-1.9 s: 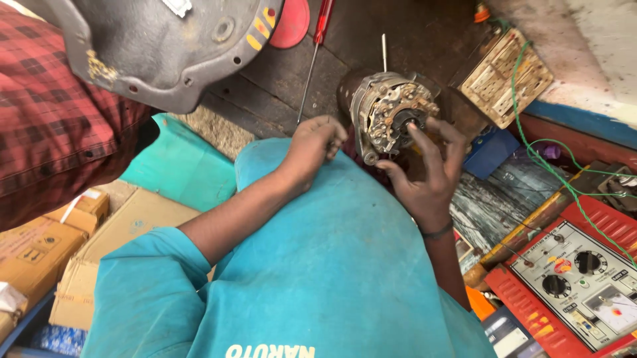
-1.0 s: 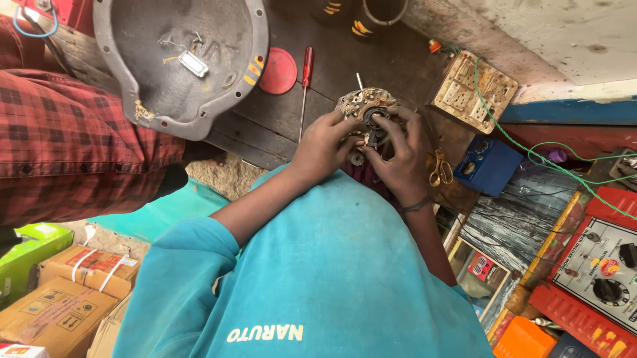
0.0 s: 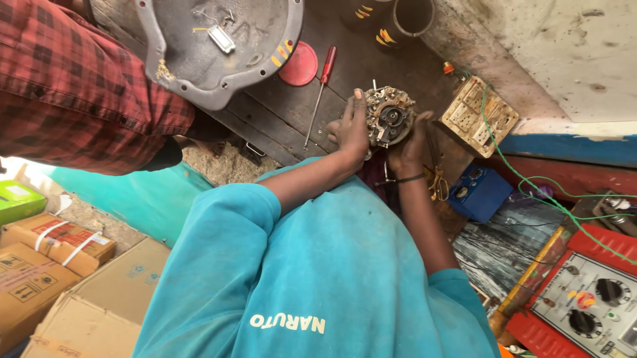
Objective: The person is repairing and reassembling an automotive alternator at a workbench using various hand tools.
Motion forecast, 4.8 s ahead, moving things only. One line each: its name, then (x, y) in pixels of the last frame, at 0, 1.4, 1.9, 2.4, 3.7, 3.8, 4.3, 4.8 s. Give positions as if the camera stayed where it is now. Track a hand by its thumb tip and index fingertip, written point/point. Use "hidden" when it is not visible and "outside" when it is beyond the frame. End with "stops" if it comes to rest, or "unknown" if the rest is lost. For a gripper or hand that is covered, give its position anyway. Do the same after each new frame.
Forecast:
alternator: (387, 117) (521, 127) (519, 184) (399, 144) (377, 116) (377, 116) (385, 121) (392, 110)
left hand: (356, 97)/(354, 95) (426, 99)/(464, 98) (442, 147)/(474, 155) (355, 123)/(379, 132) (328, 114)/(325, 130) (347, 111)/(339, 103) (370, 129)/(365, 98) (337, 96)/(376, 128)
right hand: (432, 113)/(400, 98) (480, 145)/(582, 123) (448, 208)/(568, 196) (424, 148)/(427, 129) (391, 140)/(414, 117) (383, 145)/(409, 117) (384, 152)/(399, 130) (407, 159)/(414, 149)

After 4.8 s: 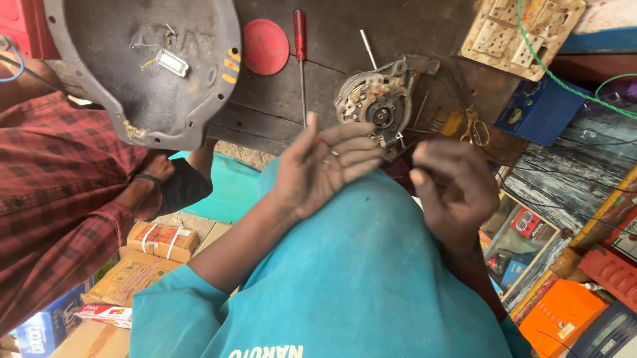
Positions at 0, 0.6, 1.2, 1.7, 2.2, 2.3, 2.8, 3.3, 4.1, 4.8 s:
alternator: (376, 104) (376, 104) (387, 118) (386, 116) (390, 113) stops
small screw: (335, 154) (397, 179) (403, 166) (408, 149) (408, 146) (407, 145) (405, 145) (403, 137) (405, 134) hidden
left hand: (307, 109)/(368, 124) (352, 130)/(381, 151) (384, 140)/(385, 112) (383, 146)/(381, 117) (380, 144)/(405, 96) (380, 145)/(403, 97) (386, 148)/(402, 99) (390, 145)/(397, 101) (395, 143)/(394, 98) (396, 138)/(391, 93)
right hand: (414, 169)/(420, 156) (400, 182)/(413, 179) (407, 172)/(410, 162) (411, 155)/(418, 149) (412, 152)/(417, 147) (410, 153)/(415, 147) (405, 153)/(411, 146) (403, 145)/(406, 139) (406, 144)/(408, 135) (424, 153)/(426, 143)

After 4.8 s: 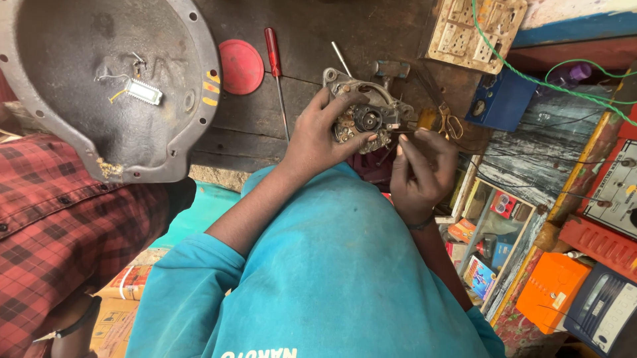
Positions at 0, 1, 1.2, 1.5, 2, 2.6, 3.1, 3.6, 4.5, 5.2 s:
alternator: (364, 113) (352, 107) (353, 104) (348, 101) stops
metal T-handle wrench: (400, 110) (400, 110) (400, 110) (402, 110) (435, 125) (385, 149) (349, 185) (356, 191) (365, 248) (470, 317)
small metal socket: hidden hidden hidden hidden hidden hidden hidden hidden (301, 226) (374, 254)
wooden tool drawer: hidden hidden hidden hidden hidden (227, 162) (223, 166) (239, 172) stops
left hand: (372, 137)/(362, 95) (362, 127)/(353, 87) (365, 126)/(355, 83) (261, 94)/(275, 84) (212, 163)/(233, 164) (224, 172)/(239, 170) (219, 192)/(213, 196) (271, 172)/(271, 164) (294, 240)/(309, 227) (372, 266)/(369, 247)
right hand: (402, 148)/(401, 138) (388, 146)/(385, 134) (400, 122)/(401, 118) (385, 122)/(395, 124) (425, 136)/(432, 129) (395, 151)/(402, 149) (362, 188)/(365, 182) (364, 197)/(368, 191) (385, 226)/(373, 219) (453, 269)/(425, 256)

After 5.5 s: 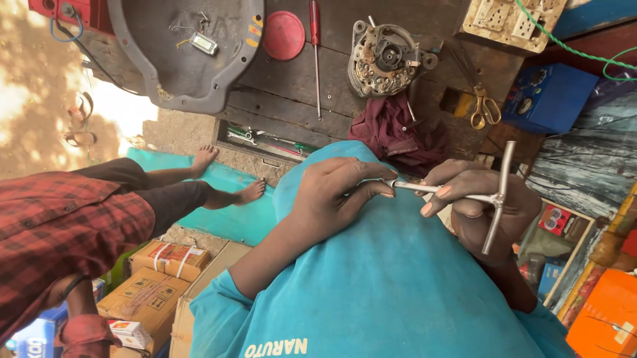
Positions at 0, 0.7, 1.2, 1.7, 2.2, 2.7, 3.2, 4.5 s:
metal T-handle wrench: (478, 197) (439, 157) (449, 24) (441, 28) (437, 43) (425, 45) (431, 49) (427, 38)
small metal socket: (391, 184) (390, 156) (419, 54) (413, 49) hidden hidden hidden hidden
left hand: (391, 194)/(390, 175) (391, 161)/(393, 149) (410, 54)/(414, 40) (405, 51)/(406, 40) (401, 53)/(405, 40) (401, 56)/(406, 42) (400, 54)/(406, 36) (395, 48)/(401, 34)
right hand: (462, 190)/(446, 182) (412, 159)/(408, 152) (428, 36)/(433, 21) (420, 38)/(424, 29) (417, 46)/(420, 41) (414, 47)/(414, 40) (413, 49)/(416, 42) (409, 50)/(412, 36)

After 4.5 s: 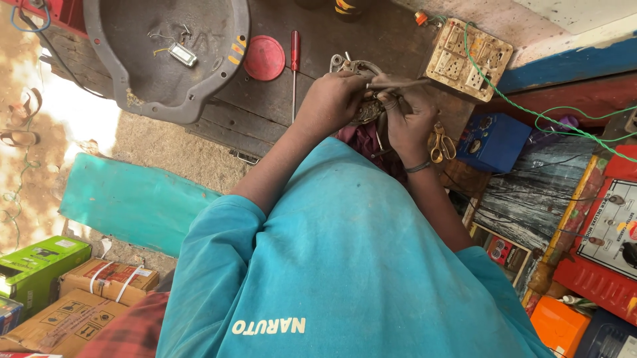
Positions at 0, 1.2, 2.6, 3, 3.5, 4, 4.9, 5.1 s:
alternator: (362, 93) (363, 91) (361, 84) (362, 86) (367, 76) (361, 80) (357, 73) (356, 73)
metal T-handle wrench: (392, 86) (394, 93) (395, 89) (389, 104) (393, 106) (396, 107) (389, 92) (389, 92)
left hand: (365, 92)/(371, 81) (364, 98)/(371, 86) (371, 101)/(378, 86) (370, 105)/(377, 92) (366, 103)/(378, 82) (366, 119)/(368, 65) (369, 114)/(364, 71) (371, 113)/(364, 71)
right hand: (376, 94)/(379, 83) (376, 93)/(378, 87) (395, 100)/(400, 60) (400, 80)/(391, 68) (389, 91)/(387, 69) (413, 110)/(389, 95) (414, 110)/(392, 92) (429, 114)/(385, 92)

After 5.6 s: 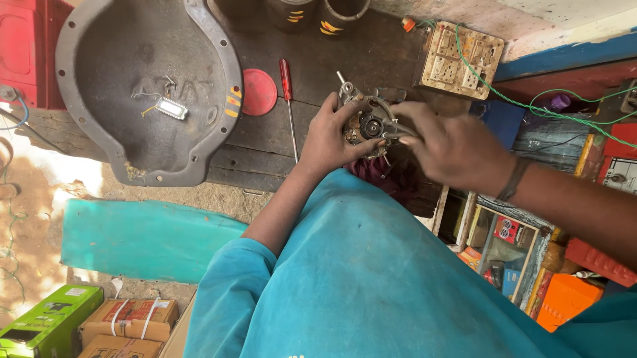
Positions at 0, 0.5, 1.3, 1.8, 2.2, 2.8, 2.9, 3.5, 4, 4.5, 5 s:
alternator: (367, 123) (369, 122) (360, 120) (363, 121) (365, 120) (366, 116) (366, 116) (366, 114) (366, 115) (355, 110) (338, 106)
metal T-handle wrench: (401, 129) (397, 124) (395, 105) (400, 123) (411, 120) (398, 117) (396, 116) (404, 103) (399, 111) (386, 98) (370, 81)
small metal socket: (387, 136) (384, 132) (380, 126) (385, 130) (385, 128) (384, 123) (385, 122) (385, 121) (384, 122) (373, 114) (354, 99)
left hand: (380, 144)/(367, 104) (381, 137)/(365, 97) (372, 136)/(354, 92) (376, 137)/(359, 92) (377, 138)/(359, 92) (377, 134)/(355, 89) (380, 133)/(357, 88) (380, 130)/(357, 90) (379, 130)/(356, 89) (370, 125)/(347, 85) (351, 116)/(323, 81)
right hand: (408, 143)/(397, 115) (440, 143)/(417, 135) (437, 107)/(384, 102) (404, 126)/(385, 93) (415, 121)/(395, 112) (417, 121)/(400, 108) (404, 123)/(393, 104) (436, 102)/(400, 99) (404, 116)/(396, 96) (427, 105)/(378, 94) (371, 81)/(356, 54)

